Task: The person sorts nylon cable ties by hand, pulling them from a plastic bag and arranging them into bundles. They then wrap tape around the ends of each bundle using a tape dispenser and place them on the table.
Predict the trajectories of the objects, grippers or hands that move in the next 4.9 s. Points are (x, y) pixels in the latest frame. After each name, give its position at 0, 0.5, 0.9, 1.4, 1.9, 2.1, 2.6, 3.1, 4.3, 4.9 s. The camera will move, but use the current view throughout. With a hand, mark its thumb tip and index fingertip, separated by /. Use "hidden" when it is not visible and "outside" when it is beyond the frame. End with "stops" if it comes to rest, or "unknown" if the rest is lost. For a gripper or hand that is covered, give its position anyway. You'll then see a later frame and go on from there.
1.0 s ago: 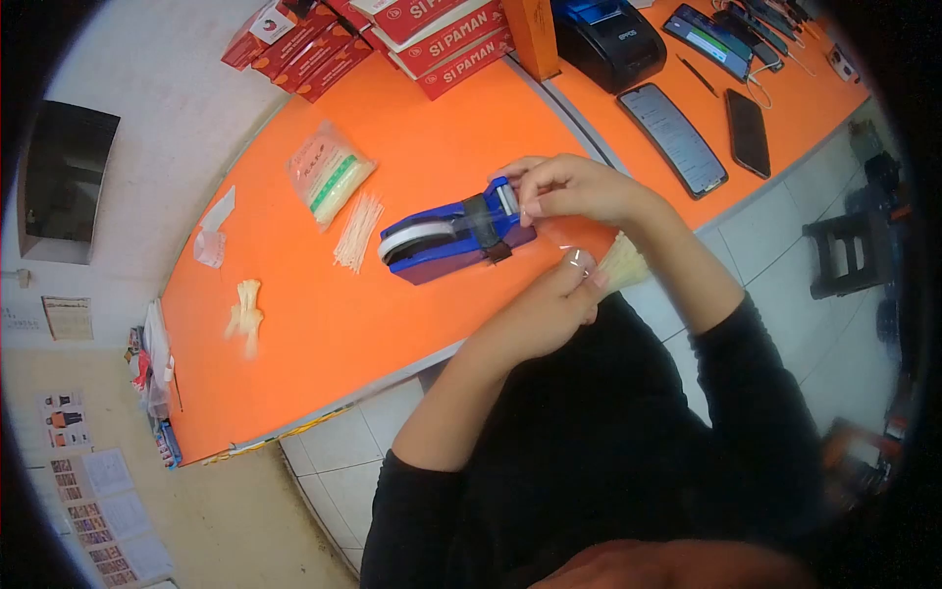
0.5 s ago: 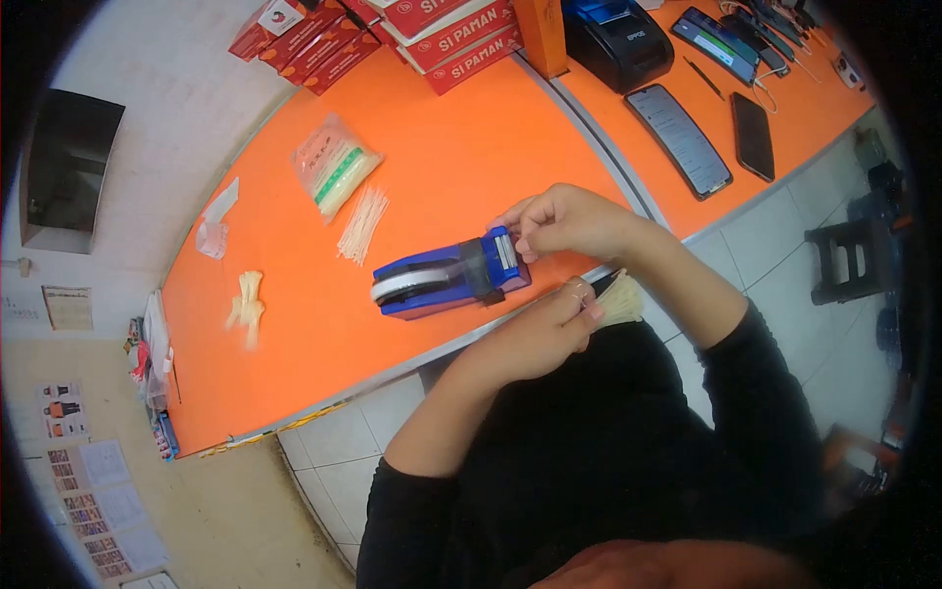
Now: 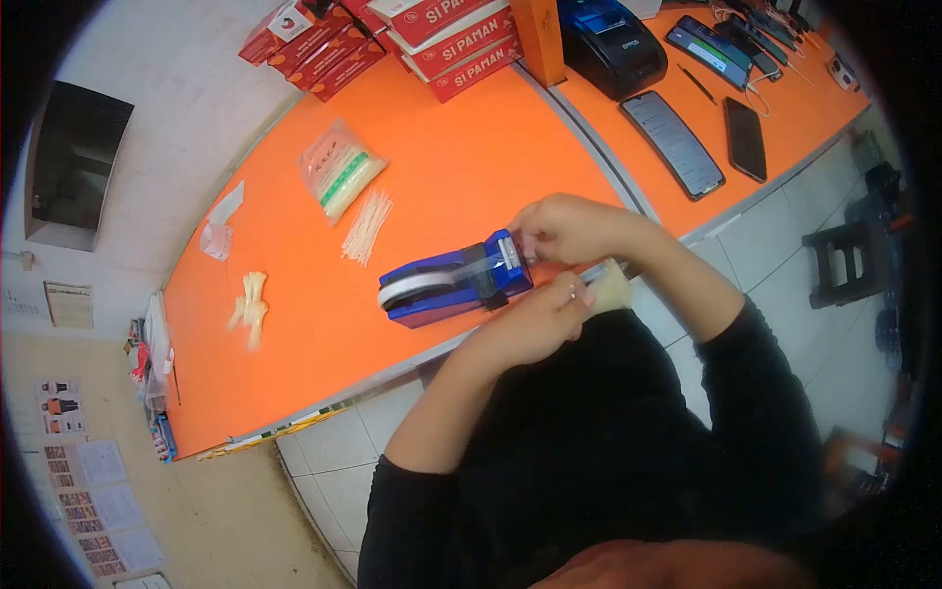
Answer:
bundle of white nylon cable ties: (602, 293) (627, 287) (524, 164) (498, 211) (531, 221) (524, 214) (541, 219) (518, 242) (503, 230) (484, 200)
left hand: (588, 291)/(582, 304) (609, 306)/(573, 257) (527, 203)/(504, 169) (494, 229)/(495, 214) (529, 260)/(514, 202) (515, 241)/(501, 210) (533, 257)/(522, 239) (528, 266)/(515, 233) (503, 243)/(501, 232) (477, 222)/(465, 221)
right hand: (531, 260)/(538, 262) (555, 206)/(537, 212) (570, 261)/(541, 273) (522, 279)/(516, 283) (539, 243)/(539, 273) (538, 238)/(538, 261) (547, 244)/(555, 263) (535, 269)/(536, 276) (520, 243)/(537, 250) (496, 221)/(484, 229)

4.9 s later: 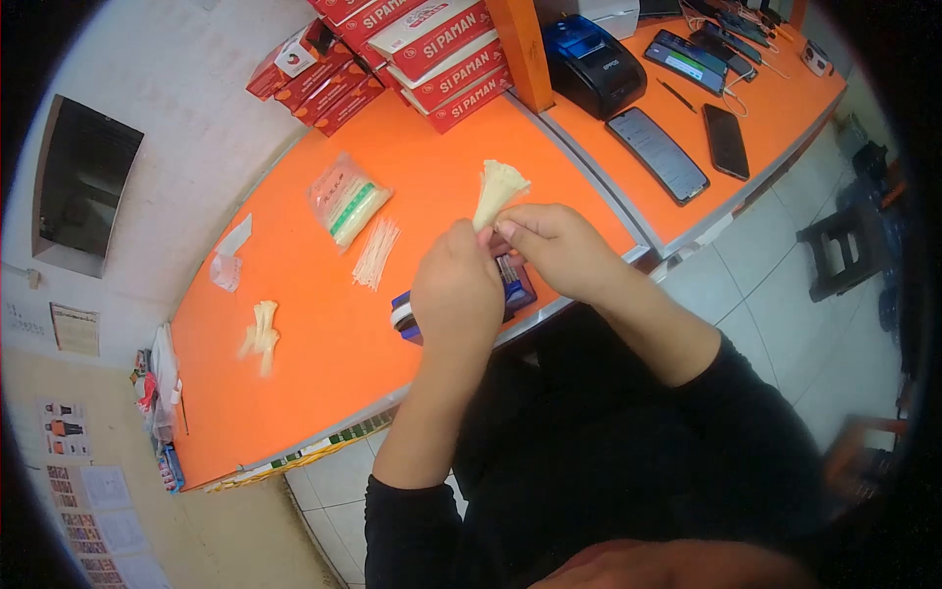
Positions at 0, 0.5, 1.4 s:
bundle of white nylon cable ties: (487, 215) (492, 218) (459, 365)
left hand: (482, 235)/(471, 235) (497, 259)/(506, 250) (357, 418)/(326, 343)
right hand: (499, 233)/(489, 242) (502, 223)/(470, 222) (445, 396)/(444, 385)

